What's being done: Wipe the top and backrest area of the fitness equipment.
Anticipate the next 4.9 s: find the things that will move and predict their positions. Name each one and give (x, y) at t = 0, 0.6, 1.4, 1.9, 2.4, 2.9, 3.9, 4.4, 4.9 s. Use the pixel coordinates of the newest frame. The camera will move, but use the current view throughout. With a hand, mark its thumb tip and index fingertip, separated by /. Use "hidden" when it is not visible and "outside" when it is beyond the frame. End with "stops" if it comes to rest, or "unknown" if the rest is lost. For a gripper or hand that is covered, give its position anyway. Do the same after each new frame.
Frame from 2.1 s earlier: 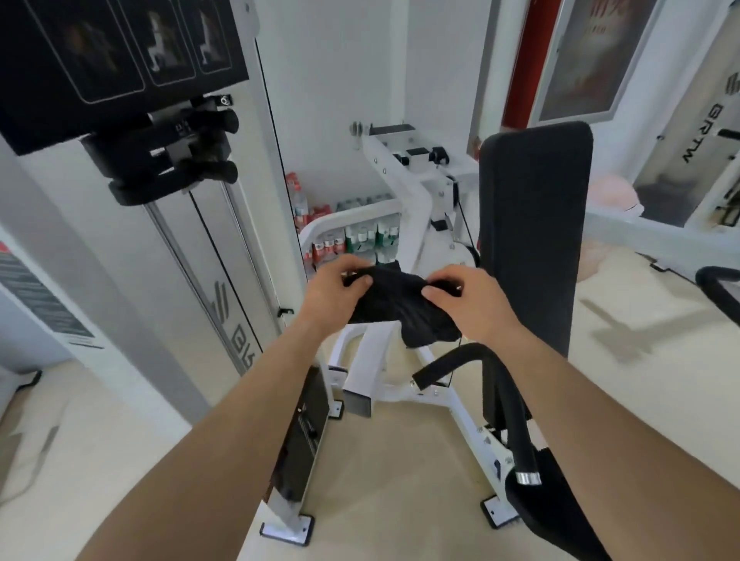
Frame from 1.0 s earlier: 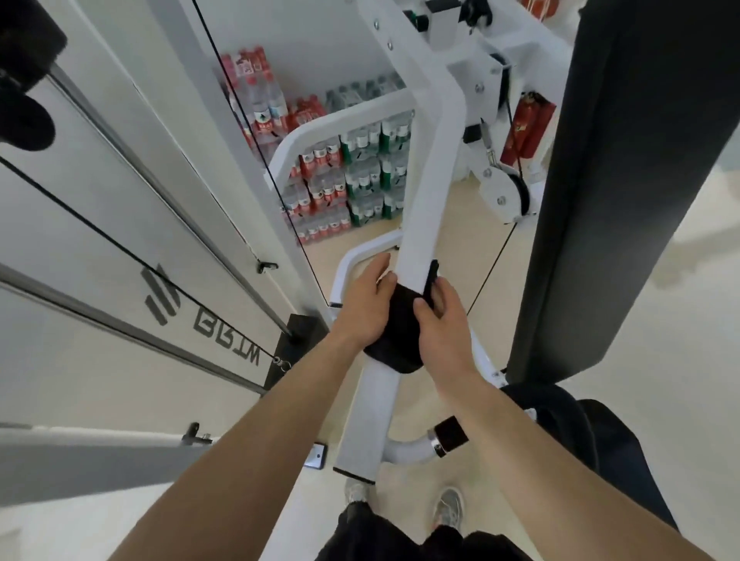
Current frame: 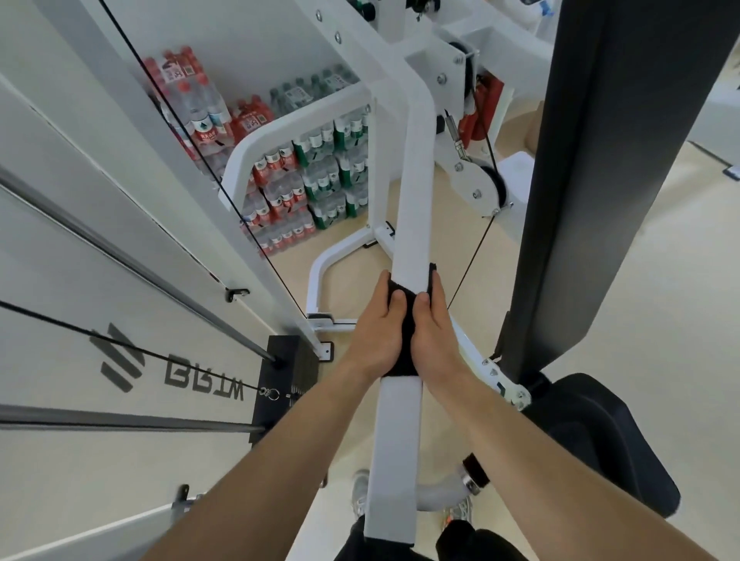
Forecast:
black cleaning cloth: (407, 330) (406, 318) (411, 278) (398, 406) (391, 486) (394, 399) (423, 143) (416, 204) (393, 394)
left hand: (401, 288)/(417, 265) (401, 281)/(414, 263) (405, 243)/(413, 243) (390, 367)/(402, 352) (383, 455)/(398, 428) (393, 359)/(407, 342) (417, 110)/(428, 121) (410, 172)/(416, 180) (389, 362)/(406, 357)
right hand: (421, 293)/(426, 264) (416, 280)/(415, 258) (419, 241)/(416, 233) (405, 370)/(411, 370) (398, 462)/(429, 416) (407, 365)/(410, 367) (431, 106)/(422, 122) (429, 172)/(419, 176) (405, 368)/(416, 346)

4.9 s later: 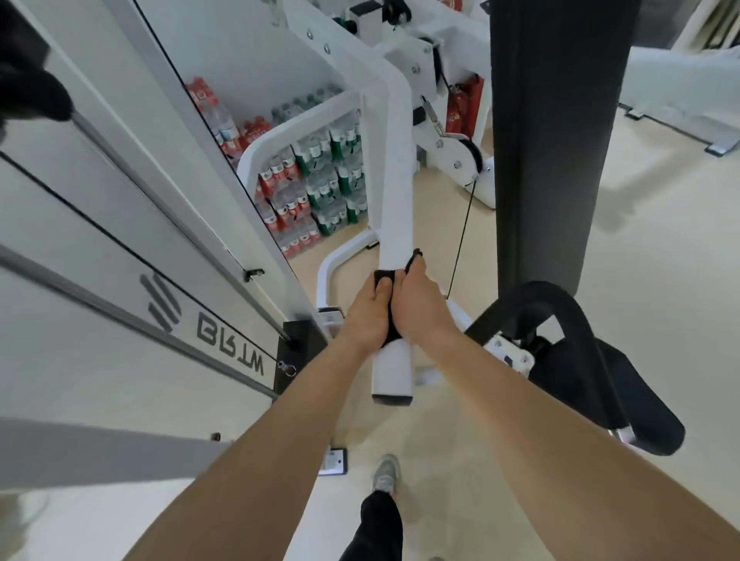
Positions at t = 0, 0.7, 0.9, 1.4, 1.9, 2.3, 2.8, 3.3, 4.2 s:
black cleaning cloth: (391, 307) (428, 407) (445, 392) (421, 387) (426, 386) (427, 390) (455, 388) (451, 393) (445, 390)
left hand: (385, 276)/(399, 274) (422, 362)/(433, 347) (462, 351)/(450, 331) (432, 360)/(425, 366) (437, 357)/(419, 369) (448, 362)/(426, 365) (457, 386)/(436, 355) (434, 375)/(430, 365) (421, 399)/(427, 363)
right hand: (399, 281)/(407, 269) (459, 404)/(465, 405) (479, 395)/(478, 391) (436, 367)/(430, 358) (446, 370)/(442, 363) (450, 370)/(445, 371) (470, 379)/(479, 368) (483, 384)/(471, 375) (482, 378)/(477, 383)

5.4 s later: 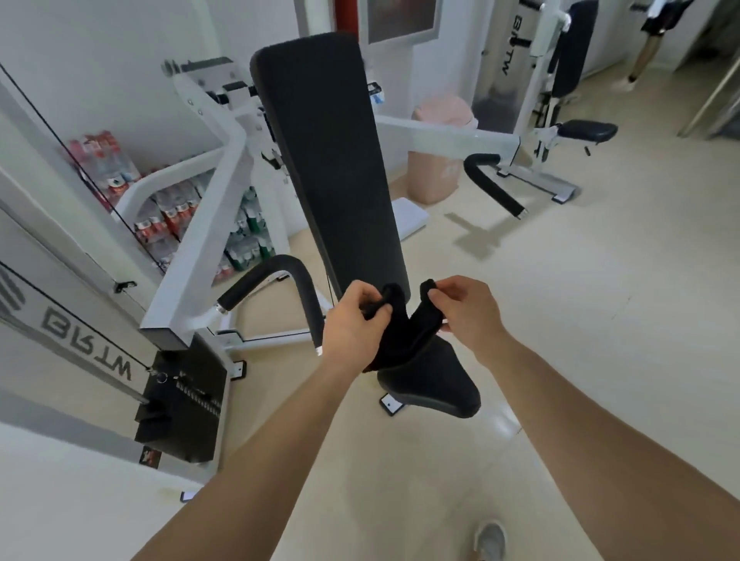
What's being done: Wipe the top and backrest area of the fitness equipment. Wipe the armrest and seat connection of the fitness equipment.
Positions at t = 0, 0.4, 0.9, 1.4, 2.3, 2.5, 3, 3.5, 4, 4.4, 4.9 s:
black cleaning cloth: (401, 332) (528, 276) (559, 197) (517, 120) (499, 136) (497, 137) (466, 136) (515, 134) (520, 139) (503, 157) (507, 156)
left hand: (388, 306)/(381, 303) (520, 256)/(513, 251) (534, 173)/(542, 165) (497, 112)/(497, 105) (507, 133)/(492, 136) (501, 133)/(490, 140) (470, 135)/(470, 142) (525, 139)/(516, 133) (527, 145)/(528, 140) (511, 160)/(505, 165) (507, 166)/(506, 166)
right hand: (430, 291)/(428, 292) (554, 240)/(554, 238) (602, 176)/(594, 168) (544, 94)/(539, 90) (498, 135)/(493, 138) (503, 132)/(492, 144) (470, 131)/(459, 143) (517, 136)/(502, 123) (518, 135)/(505, 144) (510, 156)/(509, 152) (515, 150)/(507, 152)

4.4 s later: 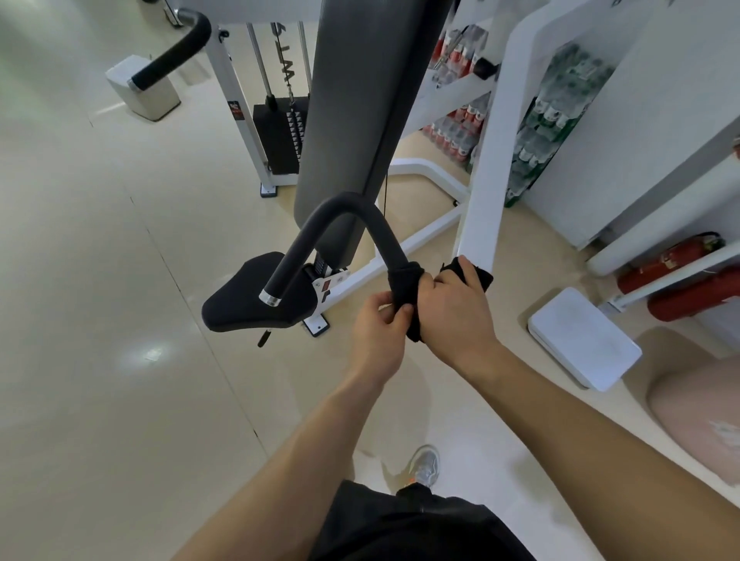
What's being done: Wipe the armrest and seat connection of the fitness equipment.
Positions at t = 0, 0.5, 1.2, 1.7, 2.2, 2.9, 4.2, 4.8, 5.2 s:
black cleaning cloth: (414, 289) (412, 295) (411, 288) (411, 289) (425, 300) (466, 282) (481, 232) (470, 303) (475, 276)
left hand: (405, 303)/(405, 299) (396, 300)/(397, 298) (395, 300)/(414, 295) (399, 300)/(414, 299) (421, 292)/(410, 302) (466, 280)/(435, 247) (478, 208)/(469, 233) (446, 311)/(430, 324) (468, 271)/(456, 285)
right hand: (425, 309)/(431, 306) (412, 300)/(423, 295) (415, 298)/(424, 292) (432, 306)/(426, 295) (440, 315)/(437, 286) (473, 294)/(484, 278) (490, 221)/(475, 227) (469, 311)/(471, 289) (482, 273)/(465, 273)

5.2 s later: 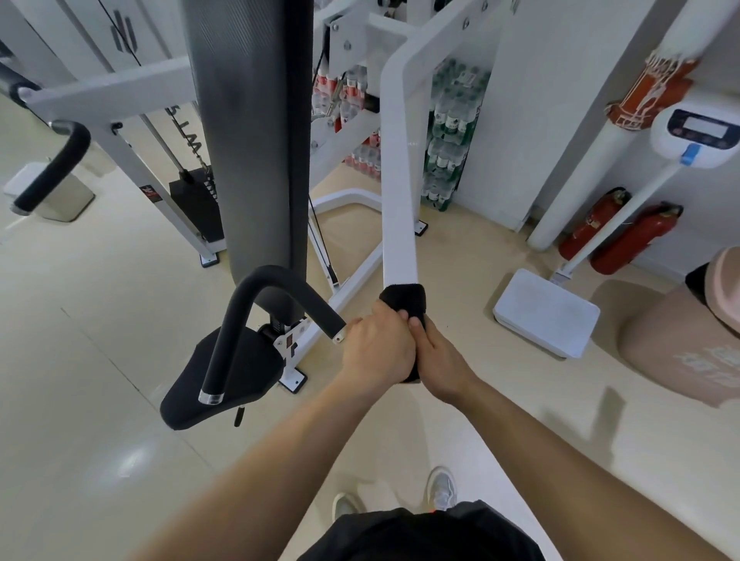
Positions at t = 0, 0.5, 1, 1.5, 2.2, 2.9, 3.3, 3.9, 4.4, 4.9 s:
black cleaning cloth: (407, 312) (399, 219) (400, 254) (399, 195) (394, 211) (390, 111) (391, 151) (389, 119) (395, 80) (394, 80)
left hand: (399, 309)/(393, 326) (394, 204)/(393, 225) (391, 227)/(388, 249) (388, 163)/(387, 183) (388, 179)/(391, 195) (384, 78)/(385, 97) (387, 129)/(388, 141) (384, 88)/(387, 108) (401, 50)/(402, 66) (390, 62)/(396, 68)
right hand: (411, 310)/(399, 309) (402, 207)/(394, 221) (403, 220)/(393, 237) (401, 159)/(389, 184) (400, 173)/(394, 191) (393, 74)/(386, 103) (397, 123)/(392, 141) (395, 84)/(391, 113) (410, 54)/(406, 83) (406, 58)/(413, 86)

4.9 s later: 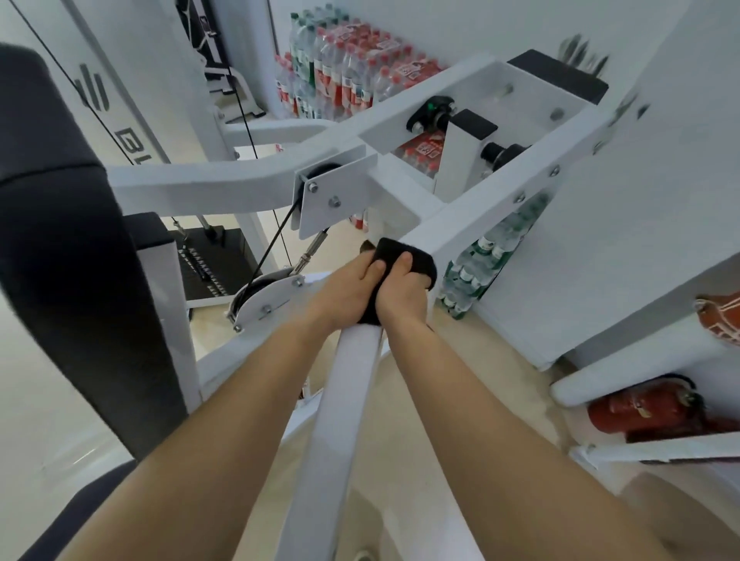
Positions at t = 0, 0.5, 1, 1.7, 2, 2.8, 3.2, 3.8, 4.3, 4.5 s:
black cleaning cloth: (385, 278) (402, 264) (423, 245) (395, 196) (414, 205) (406, 197) (417, 196) (378, 126) (341, 129) (349, 133)
left hand: (381, 261)/(390, 265) (407, 236)/(401, 254) (418, 230)/(409, 241) (382, 181)/(393, 198) (396, 187)/(389, 192) (383, 173)/(388, 195) (379, 162)/(382, 172) (367, 116)/(356, 113) (331, 122)/(335, 130) (333, 111)/(328, 145)
right hand: (410, 254)/(418, 279) (426, 241)/(428, 267) (441, 228)/(467, 201) (385, 168)/(394, 158) (407, 182)/(431, 203) (383, 166)/(406, 191) (399, 170)/(413, 175) (358, 48)/(357, 52) (350, 122)/(343, 134) (349, 105)/(348, 128)

